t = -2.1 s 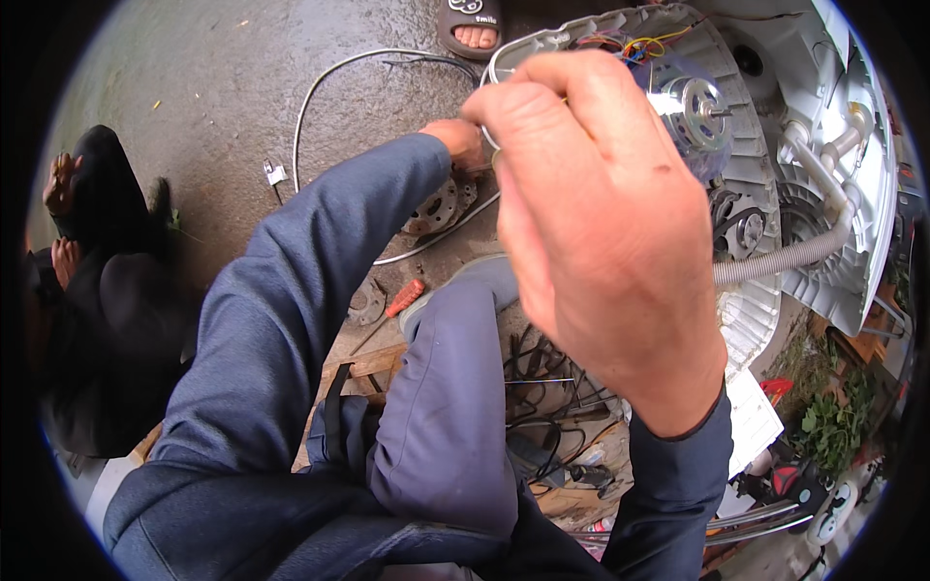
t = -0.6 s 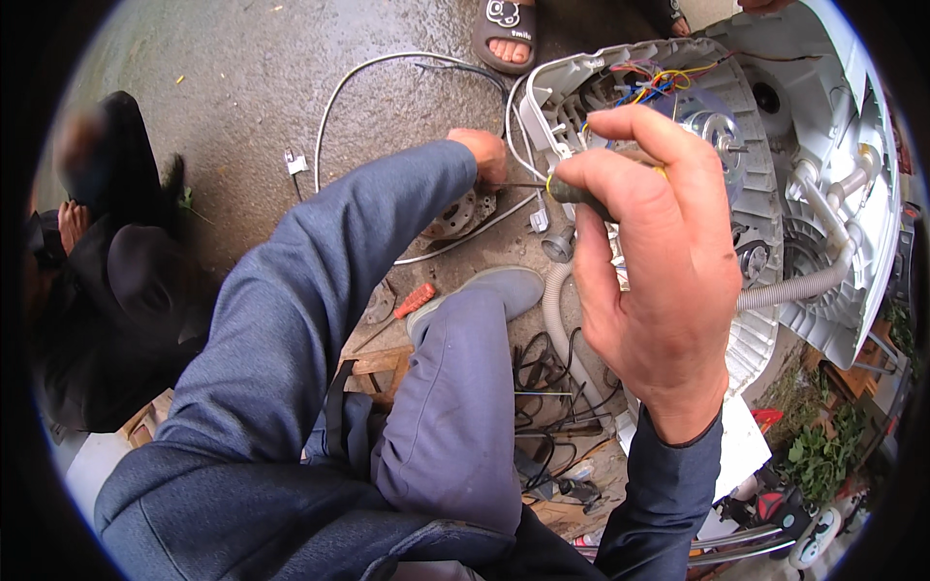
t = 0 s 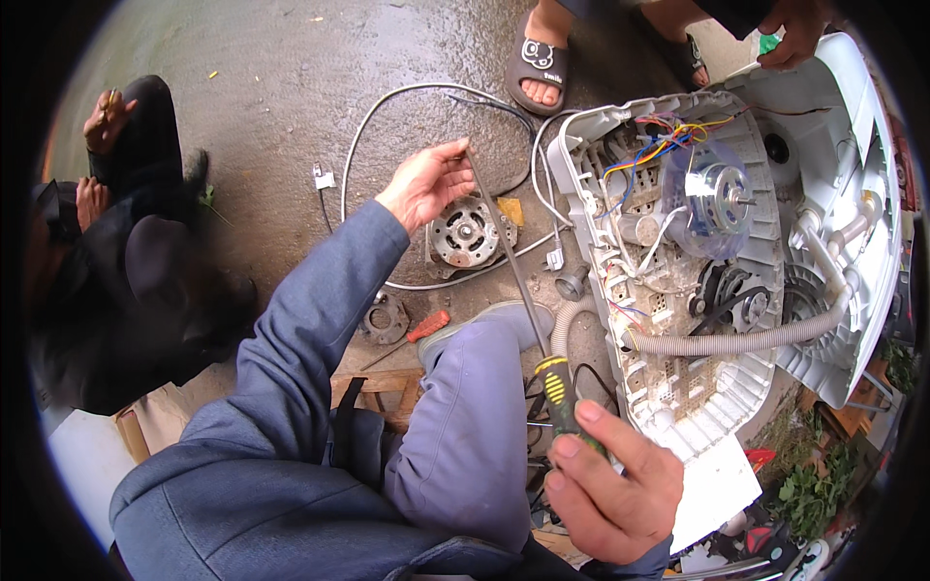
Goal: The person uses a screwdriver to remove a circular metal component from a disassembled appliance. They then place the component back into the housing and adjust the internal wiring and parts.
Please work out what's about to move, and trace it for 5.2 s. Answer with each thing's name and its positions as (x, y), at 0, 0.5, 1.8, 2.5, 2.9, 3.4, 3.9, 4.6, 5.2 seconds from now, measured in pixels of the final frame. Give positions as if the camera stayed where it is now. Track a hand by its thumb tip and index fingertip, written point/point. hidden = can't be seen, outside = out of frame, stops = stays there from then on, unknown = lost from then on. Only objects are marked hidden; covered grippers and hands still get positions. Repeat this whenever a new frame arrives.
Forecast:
long screwdriver with green and yellow handle: (546, 353) (562, 379) (572, 423) (529, 407) (504, 404) (510, 403) (498, 401) (493, 405) (696, 473)
left hand: (463, 141)/(467, 150) (413, 143)/(430, 141) (429, 255)/(439, 262) (439, 255)/(446, 262) (439, 253)/(446, 258) (454, 264)/(463, 269) (456, 256)/(464, 264) (463, 261)/(468, 273) (524, 304)/(521, 306)
right hand: (557, 469)/(551, 483) (578, 472)/(591, 493) (591, 498)/(644, 502) (540, 503)/(587, 498) (507, 517)/(549, 546) (511, 516)/(538, 521) (495, 507)/(508, 495) (454, 519)/(429, 544) (726, 578)/(796, 558)

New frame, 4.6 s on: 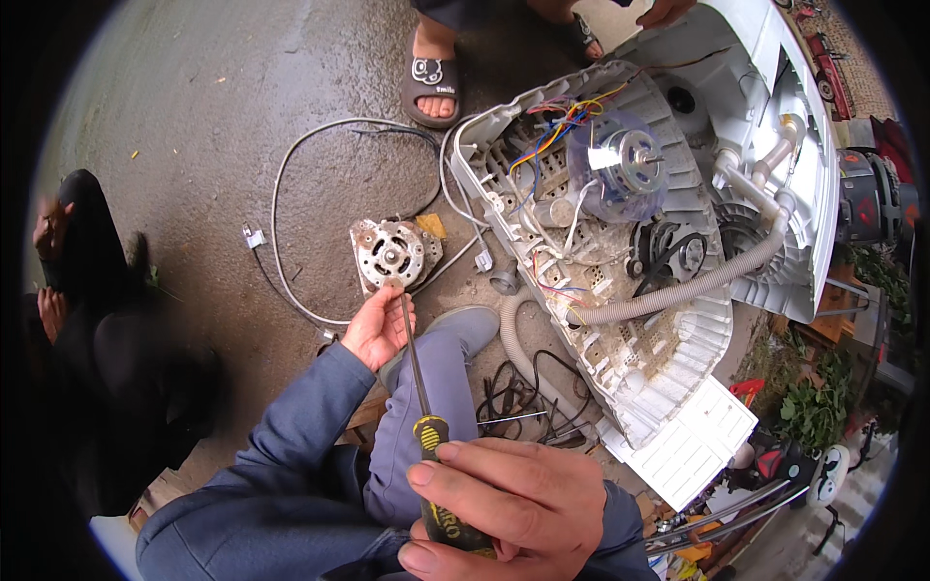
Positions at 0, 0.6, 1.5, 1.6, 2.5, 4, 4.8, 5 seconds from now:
long screwdriver with green and yellow handle: (427, 411) (658, 420) (584, 357) (564, 366) (553, 381) (557, 437) (571, 480) (571, 480)
old silver electric motor: (392, 256) (392, 256) (396, 257) (398, 257) (348, 227) (373, 233) stops
round metal brake plate with black cable: (337, 357) (337, 357) (337, 357) (337, 357) (337, 357) (362, 424) (662, 461) (669, 382)
left hand: (397, 286)/(404, 296) (463, 311)/(462, 314) (398, 293)/(371, 218) (398, 289)/(375, 219) (347, 262)/(320, 200) (356, 305)/(363, 267) (684, 433)/(719, 444) (713, 392)/(767, 386)
right hand: (428, 518)/(404, 541) (718, 517)/(795, 479) (658, 390)/(662, 385) (636, 399)/(638, 392) (575, 431)/(571, 429) (561, 458)/(563, 450) (673, 451)/(689, 405) (674, 406)/(674, 381)

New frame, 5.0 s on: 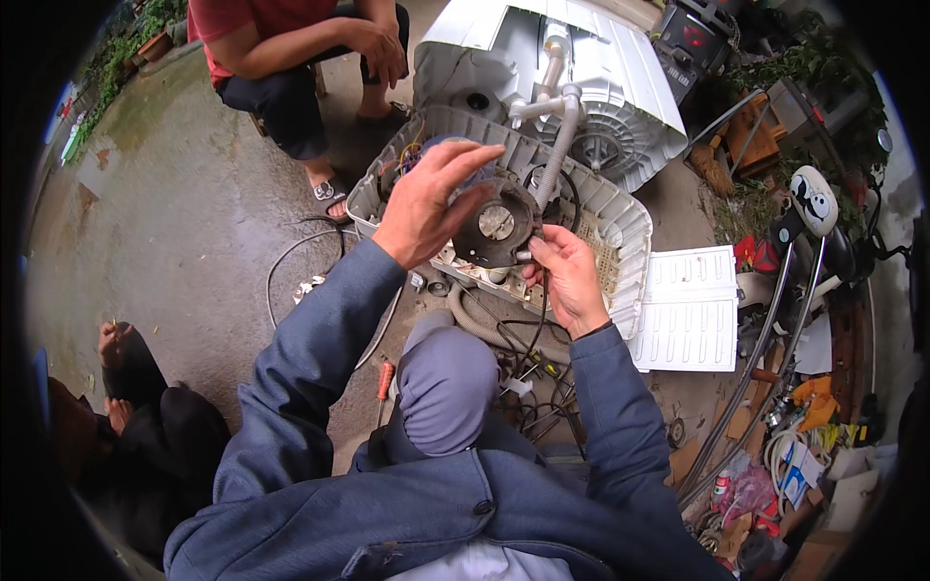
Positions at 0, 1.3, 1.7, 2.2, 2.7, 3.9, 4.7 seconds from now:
round metal brake plate with black cable: (496, 222) (471, 171) (468, 170) (466, 167) (468, 166) (479, 164) (472, 167)
left hand: (481, 189)/(496, 154) (449, 176)/(446, 129) (444, 180)/(447, 132) (444, 179)/(443, 129) (443, 176)/(443, 132) stops
right hand: (533, 240)/(528, 231) (472, 176)/(494, 169) (479, 180)/(494, 165) (467, 168)/(492, 142) (464, 169)/(485, 146) (466, 164)/(495, 151) (462, 169)/(487, 151)

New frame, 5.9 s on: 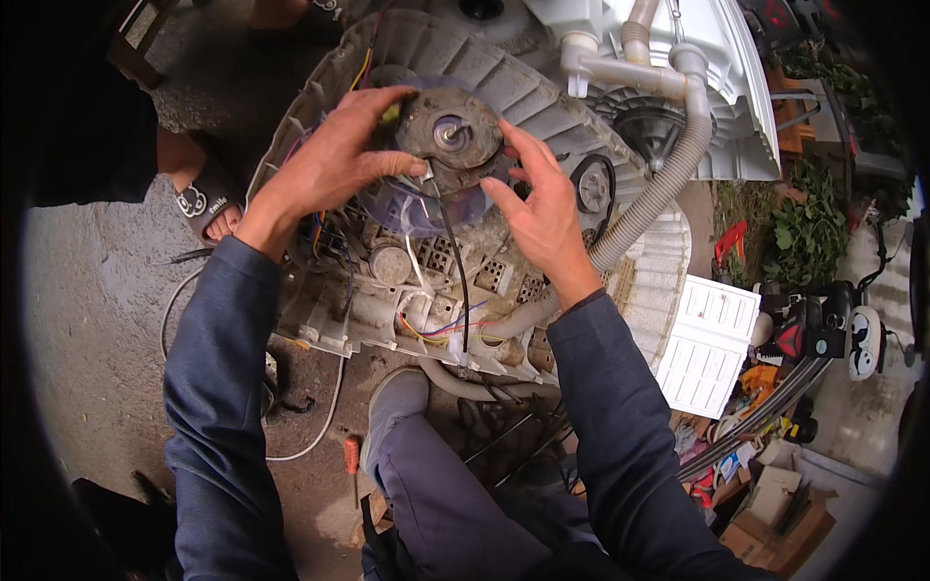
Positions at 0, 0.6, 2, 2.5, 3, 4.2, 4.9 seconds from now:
right hand: (490, 183)/(504, 128) (482, 184)/(504, 131) (456, 187)/(507, 130) (485, 158)/(506, 134) (481, 161)/(505, 134) (469, 171)/(506, 135) (467, 167)/(502, 132)

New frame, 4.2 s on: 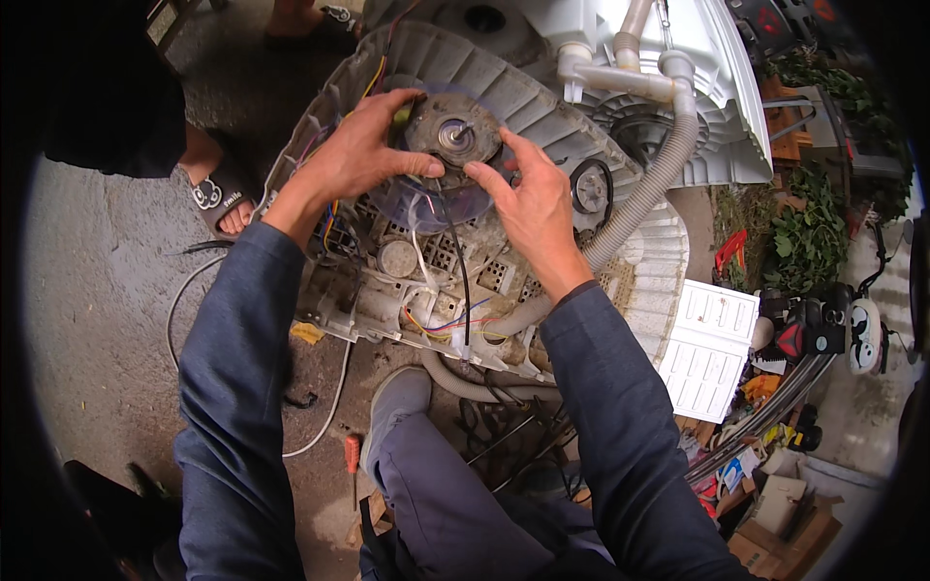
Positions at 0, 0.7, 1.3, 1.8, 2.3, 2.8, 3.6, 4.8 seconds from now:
round metal brake plate with black cable: (453, 137) (455, 135) (454, 133) (470, 118) (484, 105) (490, 81) (467, 128) (539, 213)
left hand: (440, 173)/(415, 92) (434, 165)/(424, 95) (424, 176)/(412, 125) (439, 173)/(431, 104) (460, 147)/(436, 73) (480, 143)/(425, 86) (458, 207)/(418, 154) (540, 326)/(521, 244)
right hand: (473, 169)/(507, 137) (471, 166)/(504, 136) (471, 162)/(502, 132) (499, 147)/(522, 116) (515, 112)/(534, 96) (527, 102)/(555, 72) (483, 157)/(522, 130) (567, 221)/(555, 200)

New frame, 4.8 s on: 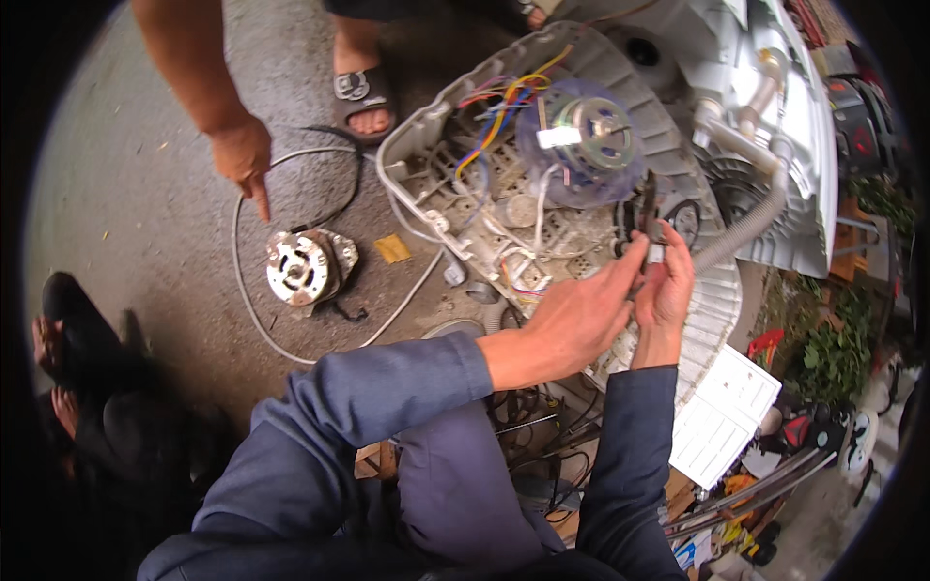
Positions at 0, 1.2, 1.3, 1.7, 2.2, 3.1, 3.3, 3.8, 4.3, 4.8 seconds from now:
round metal brake plate with black cable: (648, 221) (555, 222) (560, 216) (606, 158) (606, 137) (597, 133) (603, 136) (641, 152) (606, 139) (603, 132)
left hand: (623, 312)/(636, 234) (542, 261)/(538, 252) (547, 254)/(543, 245) (596, 205)/(592, 188) (576, 174)/(560, 138) (572, 147)/(565, 99) (573, 153)/(565, 102) (611, 217)/(599, 174) (553, 143)/(550, 125) (555, 111)/(552, 100)
right hand: (663, 240)/(657, 221) (608, 194)/(611, 164) (615, 189)/(621, 164) (628, 187)/(638, 174) (634, 148)/(642, 137) (622, 150)/(633, 142) (625, 159)/(636, 147) (646, 190)/(661, 171) (611, 161)/(641, 149) (616, 147)/(638, 150)

